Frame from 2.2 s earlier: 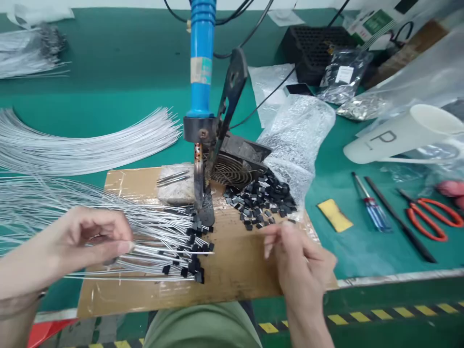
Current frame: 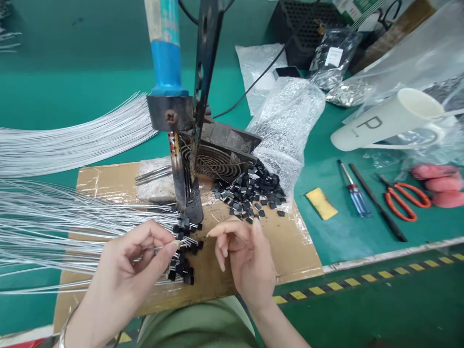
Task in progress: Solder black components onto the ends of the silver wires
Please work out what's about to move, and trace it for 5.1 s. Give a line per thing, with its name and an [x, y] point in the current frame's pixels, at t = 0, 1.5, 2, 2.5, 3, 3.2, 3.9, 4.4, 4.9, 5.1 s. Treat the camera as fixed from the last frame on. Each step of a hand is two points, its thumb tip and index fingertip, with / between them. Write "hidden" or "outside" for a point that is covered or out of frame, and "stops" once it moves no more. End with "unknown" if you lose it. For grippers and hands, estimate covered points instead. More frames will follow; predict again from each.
pair of silver wires: [152, 249] [156, 248] [160, 246] [162, 246] [160, 246] [161, 245] [157, 242] [159, 243] stops
left hand: [177, 242]/[172, 255] [178, 246]/[175, 253] [173, 240]/[172, 252] [173, 242]/[173, 247] [174, 240]/[172, 246] [173, 239]/[172, 245] [173, 237]/[172, 242] [172, 239]/[172, 245] stops
right hand: [256, 219]/[211, 239] [185, 240]/[184, 248] [190, 236]/[186, 244] [191, 235]/[186, 243] [189, 234]/[183, 241] [190, 233]/[185, 240] [185, 237]/[180, 238] [187, 236]/[184, 238] [188, 239]/[189, 244] [189, 236]/[186, 243]

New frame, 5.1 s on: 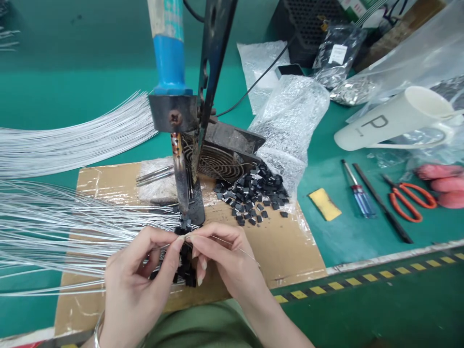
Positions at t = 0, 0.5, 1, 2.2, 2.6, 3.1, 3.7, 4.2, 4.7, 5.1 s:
pair of silver wires: [162, 247] [163, 247] [161, 244] [163, 245] [164, 245] [163, 240] [160, 233] [158, 227] stops
small black component: hidden hidden [241, 220] [190, 233] [188, 231] [188, 228] [185, 223] [184, 219] stops
thin solder wire: [236, 246] [235, 254] [290, 259] [241, 256] [240, 259] [221, 236] [230, 264] [237, 261] stops
left hand: [174, 244]/[174, 248] [176, 241]/[177, 245] [173, 237]/[173, 237] [181, 241]/[184, 248] [183, 242]/[188, 251] [183, 234]/[183, 241] [179, 226]/[182, 235] [179, 221]/[179, 225] stops
right hand: [191, 238]/[188, 244] [192, 236]/[186, 240] [245, 219]/[246, 219] [191, 232]/[190, 234] [191, 234]/[185, 236] [228, 231]/[213, 215] [203, 239]/[209, 254] [201, 234]/[209, 250] [200, 232]/[208, 249] [197, 232]/[205, 246]

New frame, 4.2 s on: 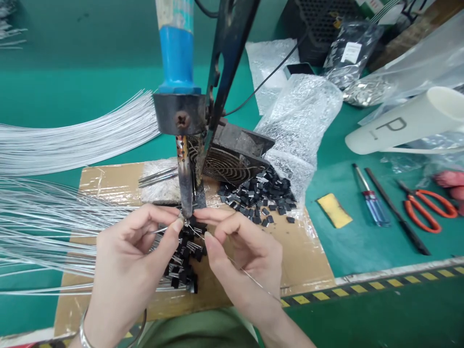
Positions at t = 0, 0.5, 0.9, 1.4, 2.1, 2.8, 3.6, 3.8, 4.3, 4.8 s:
thin solder wire: [242, 270] [241, 268] [240, 268] [239, 269] [238, 270] [238, 269] [233, 273] stops
right hand: [204, 238]/[213, 257] [203, 237]/[212, 255] [200, 237]/[209, 252] [200, 235]/[208, 251] [201, 234]/[206, 250] [199, 233]/[204, 247] [198, 237]/[200, 247] [198, 236]/[200, 246] [199, 237]/[199, 246] [197, 237]/[195, 246]

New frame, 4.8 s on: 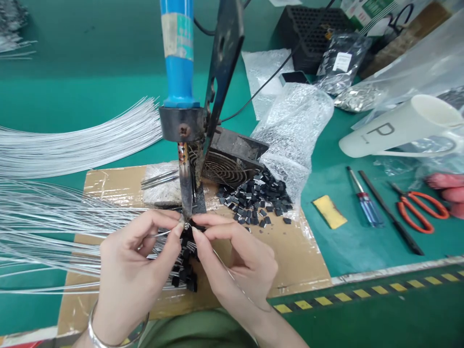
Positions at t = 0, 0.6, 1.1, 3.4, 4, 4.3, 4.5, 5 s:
pair of silver wires: hidden hidden hidden [95, 275] [159, 268] [158, 265] [158, 263] [154, 263]
thin solder wire: [229, 273] [229, 272] [241, 259] hidden [241, 280] [245, 282] [240, 280] [231, 276]
left hand: [178, 227]/[181, 233] [178, 227]/[180, 234] [176, 228]/[175, 236] [88, 277]/[71, 298] [160, 260]/[147, 283] [157, 258]/[147, 277] [156, 263]/[150, 275] [171, 267]/[172, 257]
right hand: [197, 237]/[195, 244] [199, 234]/[193, 241] [242, 215]/[240, 220] [267, 236]/[253, 254] [193, 267]/[202, 284] [206, 260]/[200, 279] [193, 264]/[201, 279] [194, 264]/[199, 280]

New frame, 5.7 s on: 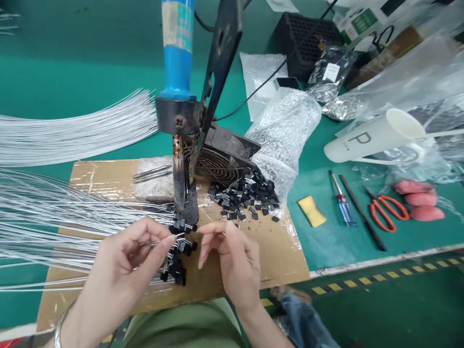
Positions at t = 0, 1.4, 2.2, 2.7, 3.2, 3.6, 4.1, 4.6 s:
left hand: [172, 237]/[168, 249] [175, 246]/[171, 255] [172, 241]/[167, 250] [168, 240]/[167, 250] [167, 241]/[166, 250] stops
right hand: [231, 222]/[201, 230] [186, 242]/[183, 247] [186, 239]/[181, 242] [180, 240]/[177, 243] [181, 241]/[179, 245] [183, 242]/[180, 246] [184, 243]/[182, 248] [188, 240]/[182, 242]

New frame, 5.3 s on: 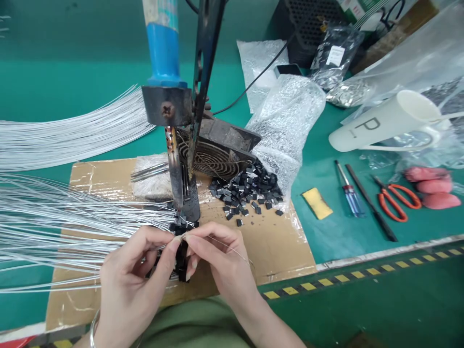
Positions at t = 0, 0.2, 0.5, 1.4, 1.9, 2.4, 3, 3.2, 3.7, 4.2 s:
pair of silver wires: [160, 248] [160, 249] [158, 249] [157, 243] [157, 242] [158, 243] [157, 238] [156, 236] [154, 227] [152, 222]
small black component: hidden hidden hidden [242, 219] [189, 232] [184, 233] [184, 223] [183, 221] [179, 217] [178, 215]
thin solder wire: [231, 248] [232, 247] [241, 244] [281, 256] [239, 252] [233, 257] [209, 232] [231, 264] [233, 265] [232, 255]
left hand: [171, 243]/[170, 248] [171, 244]/[171, 250] [170, 242]/[169, 248] [170, 238]/[169, 240] [175, 239]/[176, 243] [178, 240]/[179, 247] [179, 233]/[178, 241] [177, 230]/[177, 235] [173, 221]/[174, 228] [174, 215]/[174, 223]
right hand: [187, 237]/[187, 244] [187, 239]/[190, 246] [206, 229]/[194, 235] [241, 219]/[238, 221] [193, 228]/[189, 227] [185, 235]/[178, 232] [216, 231]/[203, 208] [211, 236]/[209, 244] [196, 239]/[204, 252] [197, 229]/[206, 244]

